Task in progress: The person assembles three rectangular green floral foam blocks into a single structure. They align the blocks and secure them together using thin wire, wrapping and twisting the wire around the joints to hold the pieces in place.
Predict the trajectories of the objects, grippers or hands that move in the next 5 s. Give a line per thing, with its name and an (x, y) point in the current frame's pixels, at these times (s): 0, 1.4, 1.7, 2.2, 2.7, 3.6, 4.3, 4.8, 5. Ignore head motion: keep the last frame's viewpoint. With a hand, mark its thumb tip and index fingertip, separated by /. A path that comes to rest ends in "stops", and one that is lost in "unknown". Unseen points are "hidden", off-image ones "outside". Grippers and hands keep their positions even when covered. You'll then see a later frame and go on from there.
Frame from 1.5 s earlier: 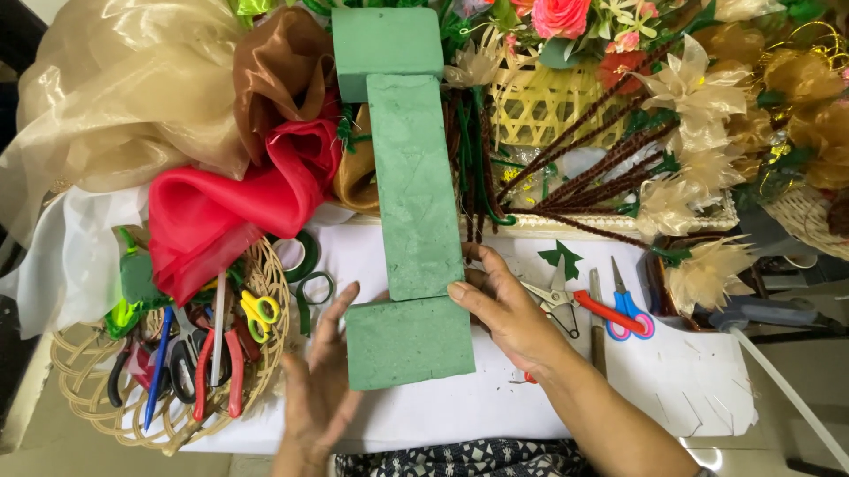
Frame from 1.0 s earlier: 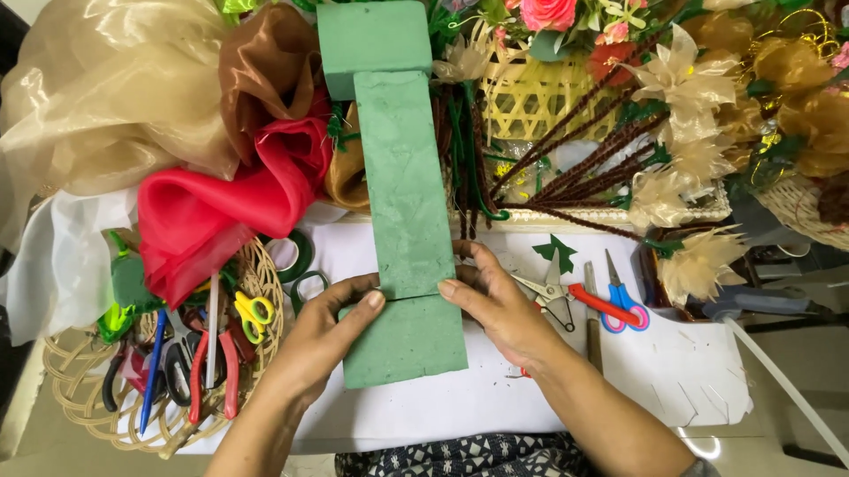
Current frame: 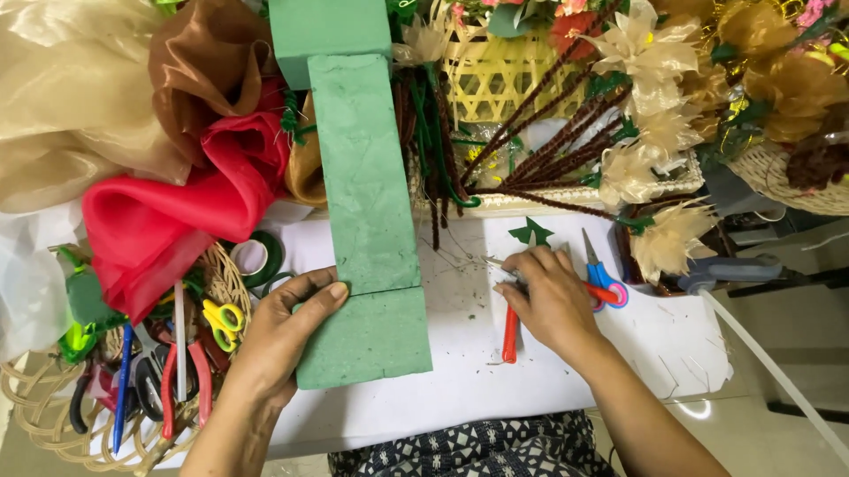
short green foam block: (365, 338) (367, 344) (370, 347) (371, 347) (376, 354) (409, 382) stops
short thin wire piece: hidden hidden hidden (460, 253) (467, 265) (435, 331) (444, 336) stops
left hand: (343, 289)/(346, 281) (346, 300)/(354, 282) (350, 302)/(355, 284) (351, 306)/(353, 285) (358, 314)/(363, 295) (399, 374)/(390, 318) (407, 381)/(393, 331) (407, 381)/(395, 334) (408, 383)/(396, 337)
right hand: (502, 287)/(508, 270) (481, 255)/(478, 247) (497, 275)/(474, 260) (475, 263)/(468, 252) (487, 271)/(480, 266) (439, 318)/(437, 318) (450, 327)/(450, 325) (443, 336)/(445, 341) (445, 341)/(447, 347)

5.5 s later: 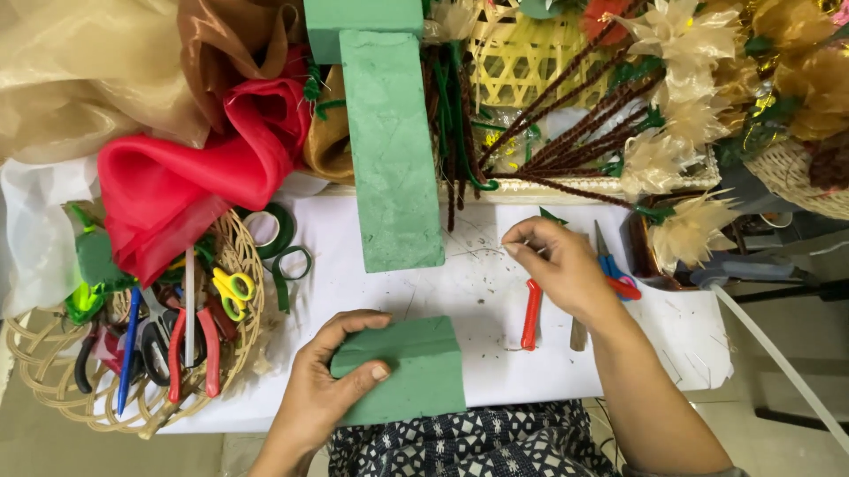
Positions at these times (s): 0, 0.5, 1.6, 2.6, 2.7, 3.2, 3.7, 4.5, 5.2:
short green foam block: (401, 370) (409, 372) (414, 346) (448, 349) (448, 350) (443, 357) (432, 364) (414, 371) (396, 366)
short thin wire piece: hidden hidden (500, 246) (461, 317) (459, 320) (450, 325) (429, 329) (406, 308) (393, 300)
left hand: (386, 365)/(385, 324) (397, 366)/(396, 323) (413, 369)/(399, 305) (457, 381)/(434, 306) (456, 381)/(435, 308) (449, 386)/(430, 315) (439, 386)/(417, 318) (410, 380)/(399, 328) (383, 338)/(388, 316)
right hand: (511, 245)/(506, 244) (452, 246)/(471, 250) (519, 260)/(490, 238) (476, 295)/(467, 298) (472, 295)/(463, 298) (454, 302)/(450, 309) (438, 323)/(431, 323) (441, 314)/(449, 318) (450, 253)/(454, 222)

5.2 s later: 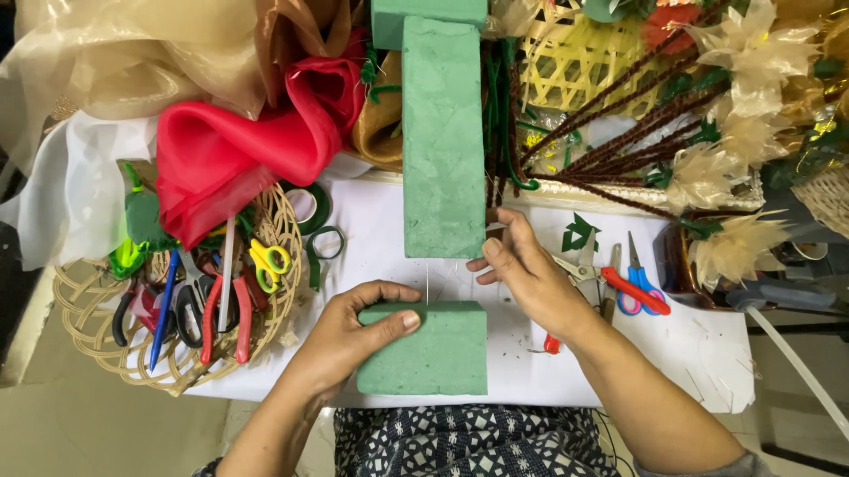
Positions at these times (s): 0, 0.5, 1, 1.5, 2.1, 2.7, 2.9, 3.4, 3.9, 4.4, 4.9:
short green foam block: (424, 348) (421, 348) (419, 350) (414, 345) (415, 341) (418, 337) (416, 337) (416, 333) (414, 323) (415, 316) (416, 307)
short green foam block with a small hole: (427, 12) (430, 13) (428, 6) outside outside outside outside outside outside outside outside
short thin wire piece: (460, 288) (461, 287) (461, 286) (457, 280) (457, 276) (460, 274) (459, 273) (457, 271) (453, 268) (455, 265) hidden
short thin wire piece: (427, 284) (429, 284) (429, 283) (426, 278) (426, 273) (429, 271) (428, 271) (426, 270) (423, 268) (425, 266) hidden
left hand: (415, 320)/(419, 300) (417, 315)/(412, 285) (417, 316)/(410, 275) (413, 306)/(397, 251) (411, 301)/(399, 228) (414, 298)/(403, 229) (413, 295)/(401, 232) (409, 285)/(405, 234) (406, 276)/(408, 241) (408, 272)/(399, 245) (407, 264)/(395, 252)
right hand: (488, 243)/(491, 214) (480, 249)/(480, 220) (481, 245)/(481, 216) (479, 246)/(479, 216) (501, 277)/(491, 215) (478, 389)/(491, 225) (479, 386)/(490, 229) (472, 393)/(488, 231) (465, 380)/(482, 232) (465, 366)/(482, 234) (464, 349)/(483, 236)

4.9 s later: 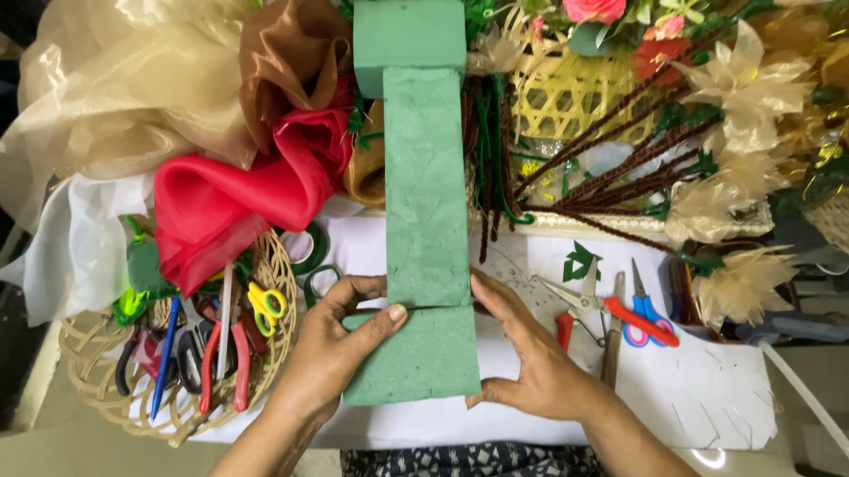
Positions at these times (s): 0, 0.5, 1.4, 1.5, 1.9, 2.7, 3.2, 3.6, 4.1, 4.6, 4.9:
short green foam block: (411, 355) (415, 353) (412, 348) (414, 349) (428, 352) (447, 389) (386, 437) outside outside outside (358, 408)
long green foam block: (426, 189) (430, 184) (426, 183) (426, 184) (434, 191) (467, 230) (395, 288) (303, 358) (278, 434) (331, 355) (395, 264)
short green foam block with a small hole: (409, 38) (407, 33) (403, 37) (402, 32) (404, 38) (447, 31) (366, 88) (292, 170) (323, 299) (349, 169) (401, 82)
bunch of long thin wires: hidden hidden hidden hidden hidden hidden hidden (435, 275) (445, 271) (460, 276) (475, 270)
left hand: (401, 311)/(390, 297) (404, 306)/(395, 264) (397, 290)/(383, 253) (396, 290)/(386, 254) (412, 297)/(411, 273) (433, 365)/(418, 292) (381, 369)/(366, 300) (276, 433)/(268, 367) outside/(229, 429) (293, 426)/(296, 356) (368, 327)/(372, 284)
right hand: (461, 397)/(476, 281) (467, 393)/(482, 279) (494, 406)/(494, 272) (503, 355)/(493, 256) (471, 313)/(490, 246) (496, 336)/(514, 278) (422, 421)/(443, 317) (469, 343)/(468, 311) (462, 297)/(450, 261) (460, 276)/(453, 254) (472, 270)/(469, 247)

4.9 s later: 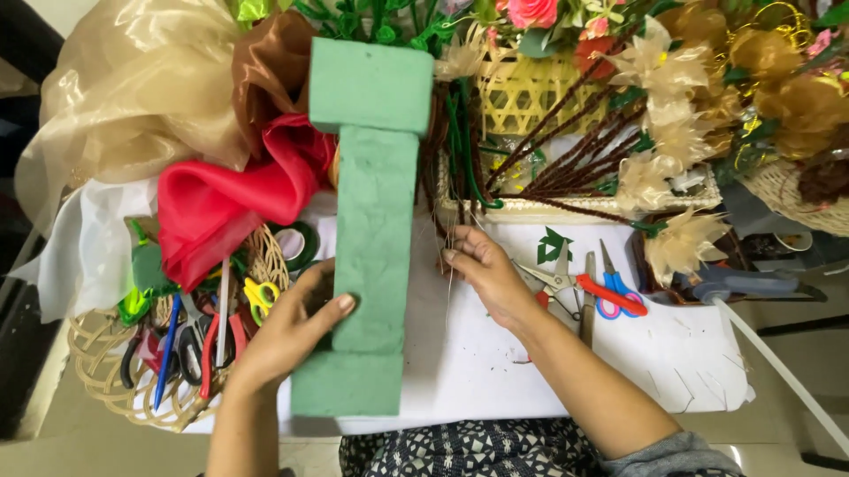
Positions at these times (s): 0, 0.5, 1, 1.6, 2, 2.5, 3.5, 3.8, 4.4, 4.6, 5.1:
short green foam block: (346, 383) (370, 330) (376, 336) (375, 338) (375, 338) (375, 338) (375, 338) (375, 338) (375, 338) (374, 342) (378, 347)
long green foam block: (373, 242) (381, 195) (377, 209) (379, 211) (379, 211) (379, 211) (379, 211) (379, 211) (379, 211) (377, 215) (378, 219)
short green foam block with a small hole: (371, 86) (363, 44) (352, 70) (355, 68) (355, 68) (355, 68) (355, 68) (355, 68) (355, 68) (353, 69) (351, 75)
bunch of cream fabric flowers with brown stems: (642, 144) (642, 144) (642, 144) (642, 144) (642, 144) (642, 144) (642, 144) (642, 144) (649, 148) (645, 138) (599, 108)
left hand: (350, 299)/(354, 266) (369, 245)/(366, 212) (367, 257)/(359, 223) (362, 258)/(336, 205) (270, 144)/(246, 105) (171, 61)/(130, 27) (213, 197)/(218, 162) (298, 190)/(309, 162) (363, 270)/(329, 220) (364, 265)/(344, 219) (373, 266)/(363, 227)
right hand: (448, 254)/(445, 234) (454, 248)/(448, 230) (460, 265)/(454, 235) (479, 265)/(472, 241) (388, 382)/(375, 341) (279, 435)/(280, 398) (311, 422)/(310, 439) (336, 434)/(314, 451) (586, 234)/(599, 221) (593, 208)/(607, 211) (540, 152)/(549, 135)

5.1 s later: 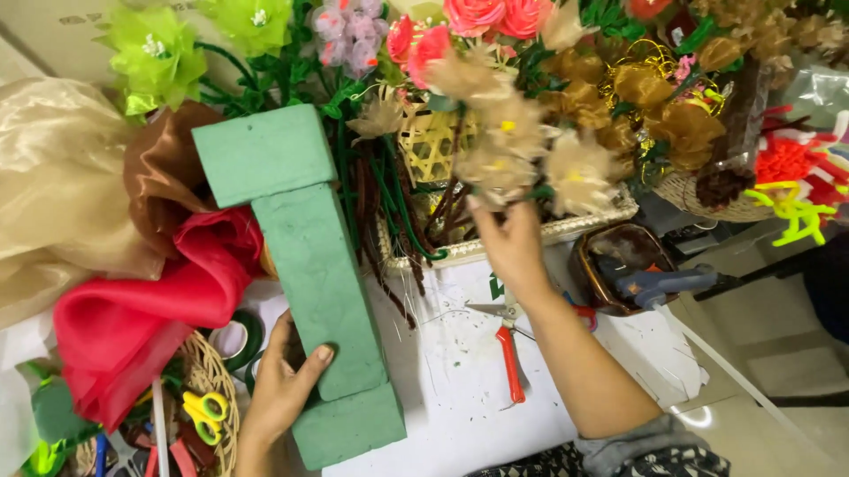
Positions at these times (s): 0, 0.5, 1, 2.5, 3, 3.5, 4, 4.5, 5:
short green foam block: (349, 425) (351, 429) (358, 437) outside outside (359, 467) outside outside hidden
long green foam block: (322, 293) (319, 296) (327, 297) (306, 304) (229, 325) (266, 300) (220, 315) (196, 342) (359, 447)
short green foam block with a small hole: (264, 155) (260, 160) (266, 156) (244, 125) (124, 140) (126, 144) (91, 180) (88, 190) (406, 247)
bunch of cream fabric flowers with brown stems: (515, 152) (471, 140) (475, 156) stops
left hand: (326, 345)/(308, 302) (324, 349)/(308, 309) (332, 351)/(312, 304) (304, 382)/(288, 312) (237, 430)/(222, 348) (315, 395)/(251, 334) (270, 408)/(214, 353) (257, 447)/(183, 373) outside/(300, 420)
right hand: (470, 201)/(475, 181) (461, 176)/(468, 162) (496, 233)/(502, 216) (373, 299)/(347, 300) (373, 262)/(358, 265) (396, 258)/(376, 247) (422, 317)/(410, 308) (399, 307)/(386, 310) (494, 320)/(497, 322)

